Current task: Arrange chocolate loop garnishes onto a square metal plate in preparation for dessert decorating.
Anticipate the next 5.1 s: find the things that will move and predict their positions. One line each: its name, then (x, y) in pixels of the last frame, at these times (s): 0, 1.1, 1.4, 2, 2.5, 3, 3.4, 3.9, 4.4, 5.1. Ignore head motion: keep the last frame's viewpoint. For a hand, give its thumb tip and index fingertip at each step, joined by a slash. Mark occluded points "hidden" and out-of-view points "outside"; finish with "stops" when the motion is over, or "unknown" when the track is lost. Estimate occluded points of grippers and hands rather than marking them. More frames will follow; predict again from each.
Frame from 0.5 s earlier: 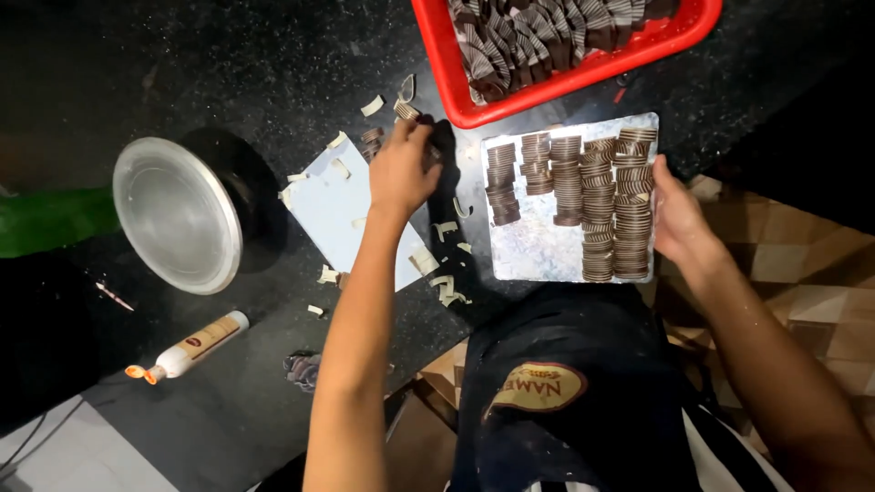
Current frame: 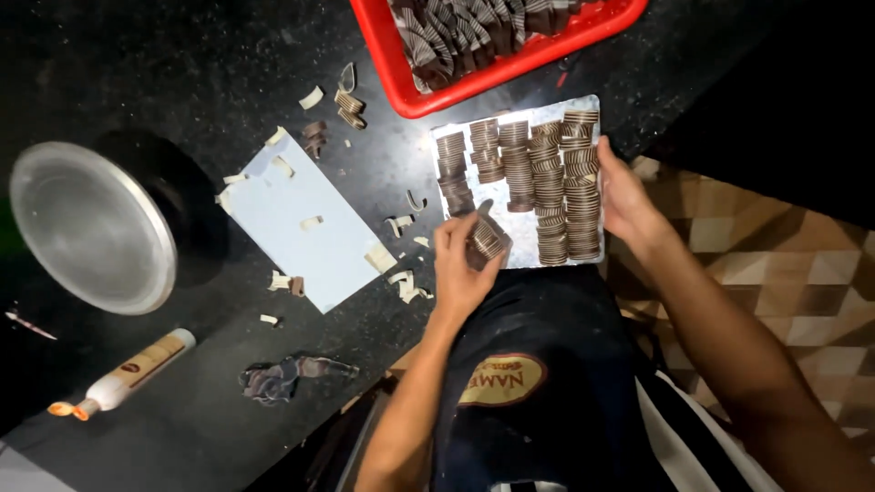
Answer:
stack of striped chocolate loops: (488, 239) (469, 240) stops
small bunch of striped chocolate loops: (350, 108) (350, 108) (343, 115) (500, 246) (504, 246) (500, 255) (505, 255) (510, 243) (512, 231) (521, 222)
left hand: (498, 252)/(468, 213) (375, 190)/(344, 150) (367, 139)/(351, 106) (499, 256)/(495, 240) (510, 261)/(498, 236) (513, 272)/(491, 239) (492, 272)/(501, 245) (517, 259)/(519, 242) (514, 251)/(506, 235) (506, 240)/(484, 210)

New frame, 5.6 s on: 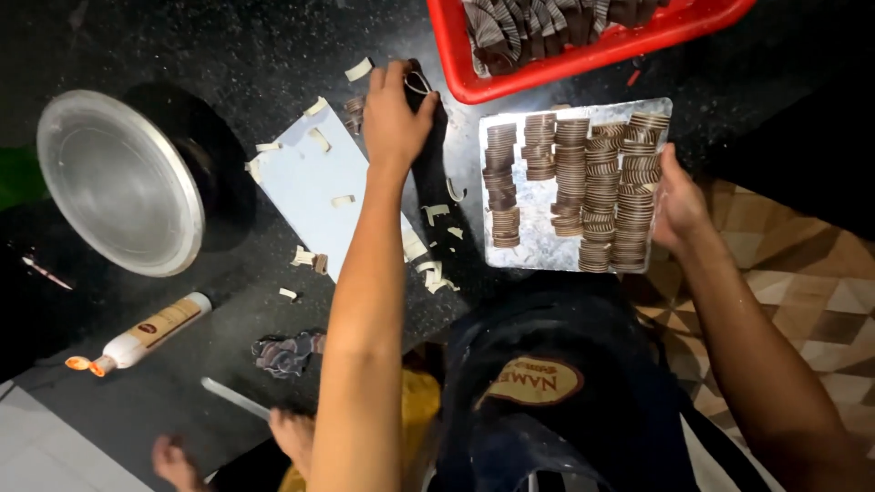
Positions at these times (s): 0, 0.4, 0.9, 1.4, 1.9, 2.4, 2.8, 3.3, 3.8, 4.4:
square metal plate: (574, 187) (558, 179) (579, 193) (588, 194) (609, 190) (559, 210) (465, 212) (405, 292) (419, 286) (401, 170)
single striped chocolate loop: (417, 82) (523, 218) (552, 246) (561, 244) stops
left hand: (434, 96)/(409, 65) (512, 257)/(525, 230) (539, 282)/(560, 256) (422, 296)/(415, 287) (380, 315)/(373, 304) (265, 276)/(229, 277) (251, 244)/(239, 229) (347, 358)/(368, 325) (391, 362)/(395, 330) (366, 270)/(379, 235)
right hand: (668, 143)/(618, 144) (659, 136)/(608, 139) (669, 158)/(623, 161) (681, 163)/(635, 157) (710, 196)/(668, 176) (639, 247)/(614, 216) (549, 233)/(517, 215) (454, 215)/(430, 232) (446, 162)/(420, 188) outside

